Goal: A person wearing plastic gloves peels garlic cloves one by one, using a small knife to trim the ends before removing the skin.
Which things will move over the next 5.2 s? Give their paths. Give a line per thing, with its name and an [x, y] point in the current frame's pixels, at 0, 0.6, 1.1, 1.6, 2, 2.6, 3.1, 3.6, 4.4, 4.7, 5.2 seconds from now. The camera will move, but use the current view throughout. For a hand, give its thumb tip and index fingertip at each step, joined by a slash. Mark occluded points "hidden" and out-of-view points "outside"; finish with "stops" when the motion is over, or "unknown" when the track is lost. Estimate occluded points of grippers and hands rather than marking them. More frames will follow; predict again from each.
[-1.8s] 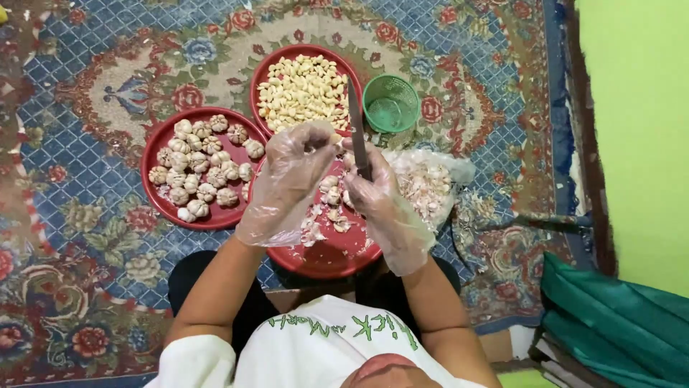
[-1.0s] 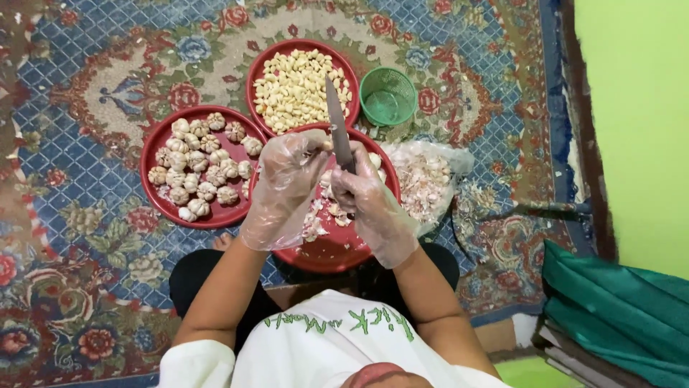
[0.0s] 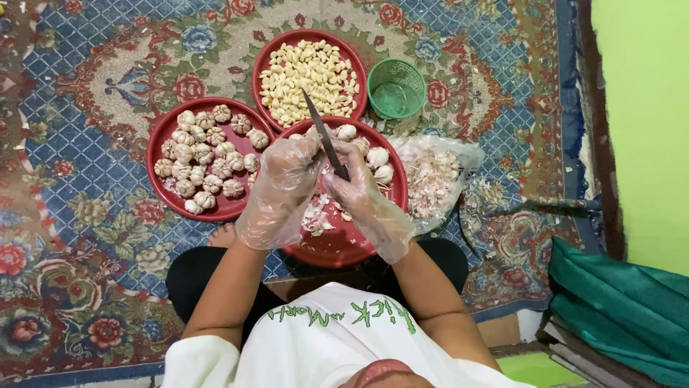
small dark-handled knife: [324, 137] [329, 135] [329, 148] [343, 129] [336, 134] [332, 135] [335, 134] [340, 138] [342, 143] [331, 138] [328, 137]
garlic clove: [321, 149] [323, 150] [323, 151] [318, 139] [297, 129] [326, 142] [329, 142] [329, 146] [318, 143] stops
left hand: [329, 153]/[330, 149] [324, 160]/[336, 138] [324, 165]/[335, 145] [329, 145]/[333, 138] [304, 131]/[312, 119] [326, 152]/[335, 142] [331, 153]/[342, 140] [329, 152]/[343, 144] [319, 149]/[320, 132] [337, 150]/[339, 133] [331, 150]/[331, 136]
right hand: [321, 175]/[326, 141] [325, 171]/[329, 152] [324, 172]/[330, 146] [330, 159]/[335, 142] [331, 169]/[335, 138] [326, 169]/[334, 135] [328, 161]/[336, 132] [327, 169]/[335, 139] [335, 178]/[347, 137] [325, 171]/[331, 140] [321, 169]/[328, 139]

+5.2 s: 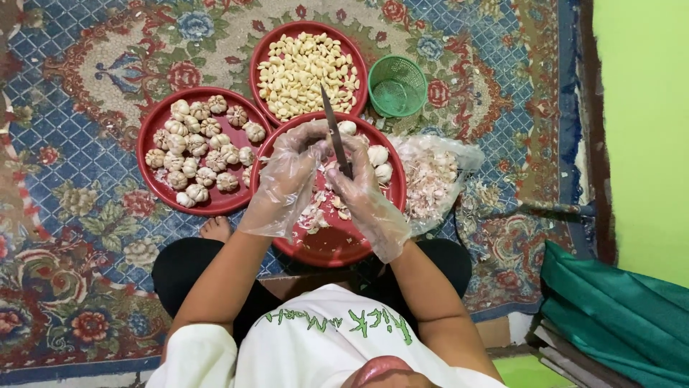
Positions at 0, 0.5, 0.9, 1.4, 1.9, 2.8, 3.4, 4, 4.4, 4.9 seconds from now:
small dark-handled knife: [335, 133] [339, 131] [339, 136] [340, 143] [347, 143] [340, 139] [338, 137] [356, 142] [346, 145] [336, 148]
left hand: [337, 146]/[338, 132] [334, 145]/[341, 134] [336, 148]/[338, 139] [343, 147]/[344, 144] [344, 148]/[347, 141] [341, 146]/[344, 142] [335, 147]/[340, 138] [320, 135]/[319, 125] [335, 138]/[325, 124] [328, 139]/[321, 123]
right hand: [327, 165]/[335, 135] [328, 162]/[337, 130] [332, 167]/[341, 134] [333, 169]/[344, 135] [339, 164]/[349, 133] [333, 170]/[341, 139] [342, 161]/[341, 136] [358, 157]/[358, 136] [351, 163]/[350, 138] [341, 170]/[340, 142]

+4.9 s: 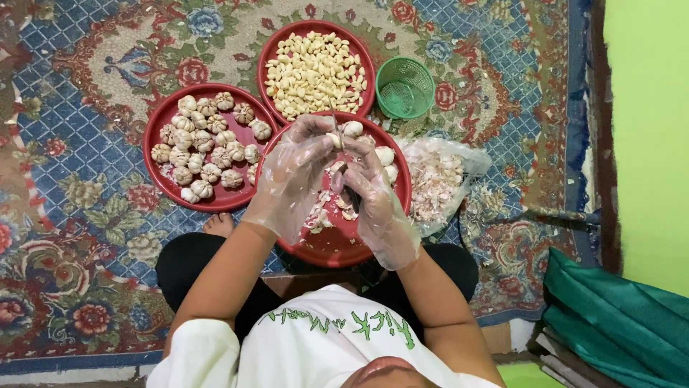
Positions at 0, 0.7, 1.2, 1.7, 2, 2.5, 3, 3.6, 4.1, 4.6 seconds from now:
small dark-handled knife: [342, 149] [355, 140] [355, 145] [348, 145] [345, 145] [353, 150] [361, 138] [344, 147] [337, 147] [332, 148]
left hand: [335, 139]/[329, 123] [354, 154]/[352, 143] [342, 153]/[340, 142] [346, 154]/[347, 133] [346, 155]/[345, 134] [338, 151]/[335, 129] [329, 150]/[318, 112] [350, 159]/[333, 117] [337, 150]/[322, 121] [331, 141]/[320, 127]
right hand: [347, 171]/[347, 142] [359, 165]/[357, 139] [362, 164]/[357, 142] [352, 167]/[351, 141] [349, 167]/[349, 141] [356, 162]/[356, 140] [364, 158]/[365, 132] [352, 165]/[345, 142] [345, 167]/[343, 143] [337, 168]/[341, 144]

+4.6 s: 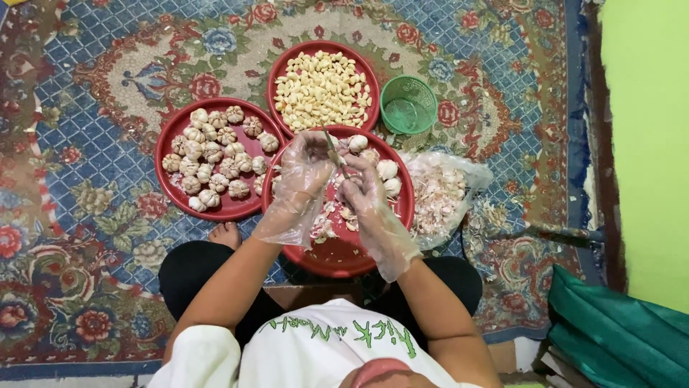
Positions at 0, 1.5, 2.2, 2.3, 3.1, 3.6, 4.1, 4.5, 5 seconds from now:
left hand: [336, 155]/[326, 141] [342, 159]/[333, 141] [349, 154]/[337, 153] [350, 156]/[337, 153] [350, 163]/[344, 150] [348, 157]/[347, 143] [346, 158]/[344, 145] [347, 156]/[343, 144] [341, 161]/[340, 148]

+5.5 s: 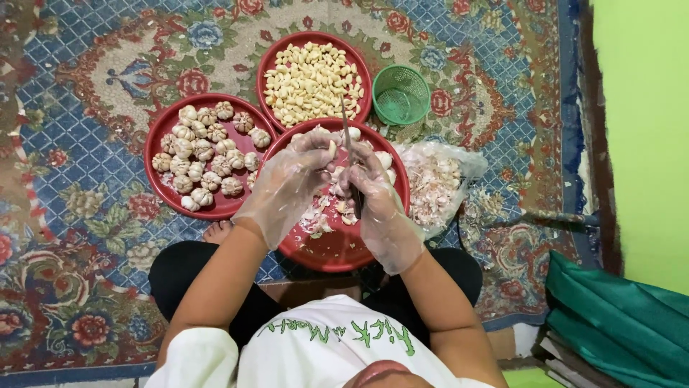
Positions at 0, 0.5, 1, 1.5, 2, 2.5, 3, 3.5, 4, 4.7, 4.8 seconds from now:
left hand: [331, 153]/[334, 143] [338, 157]/[344, 144] [341, 160]/[345, 145] [331, 153]/[332, 142] [335, 160]/[331, 148] [337, 154]/[334, 144] [338, 150]/[331, 145] [339, 147]/[340, 139] [350, 153]/[352, 129] [336, 161]/[332, 121] [335, 163]/[330, 123]
right hand: [351, 169]/[352, 142] [343, 174]/[347, 142] [343, 172]/[344, 140] [354, 169]/[348, 145] [353, 167]/[347, 146] [349, 168]/[346, 147] [350, 165]/[346, 142] [353, 163]/[348, 142] [349, 169]/[347, 143] [364, 157]/[352, 144] [356, 161]/[353, 140]

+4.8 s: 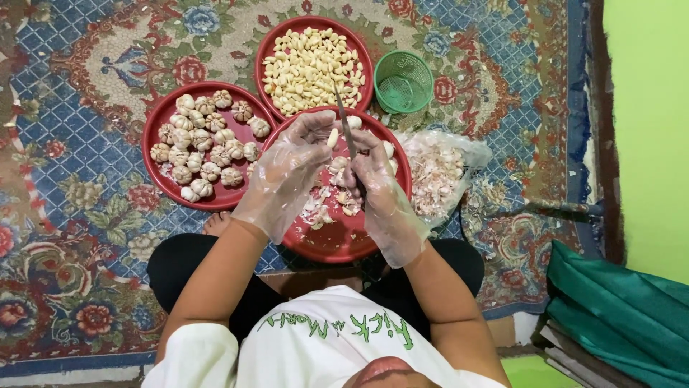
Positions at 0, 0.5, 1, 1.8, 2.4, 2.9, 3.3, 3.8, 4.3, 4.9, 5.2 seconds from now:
small dark-handled knife: [349, 140] [337, 142] [336, 138] [344, 145] [340, 141] [333, 140] [338, 145] [342, 143] [338, 144] [333, 141] [355, 133]
garlic clove: [333, 138] [333, 136] [331, 137] [332, 139] [334, 142] [332, 139] [331, 144] [333, 141] [333, 142] [332, 141] [322, 128]
left hand: [334, 157]/[329, 115] [336, 147]/[332, 114] [339, 149]/[329, 113] [340, 151]/[331, 123] [341, 157]/[337, 127] [337, 153]/[338, 124] [335, 150]/[341, 106] [336, 146]/[328, 93] [338, 150]/[345, 127] [337, 150]/[343, 133] [325, 140]/[321, 110]
right hand: [356, 155]/[353, 133] [341, 163]/[342, 134] [348, 160]/[343, 136] [351, 159]/[341, 135] [342, 160]/[341, 135] [341, 166]/[340, 134] [346, 161]/[342, 138] [351, 158]/[344, 138] [344, 160]/[340, 137] [339, 162]/[339, 132] [360, 148]/[359, 129]

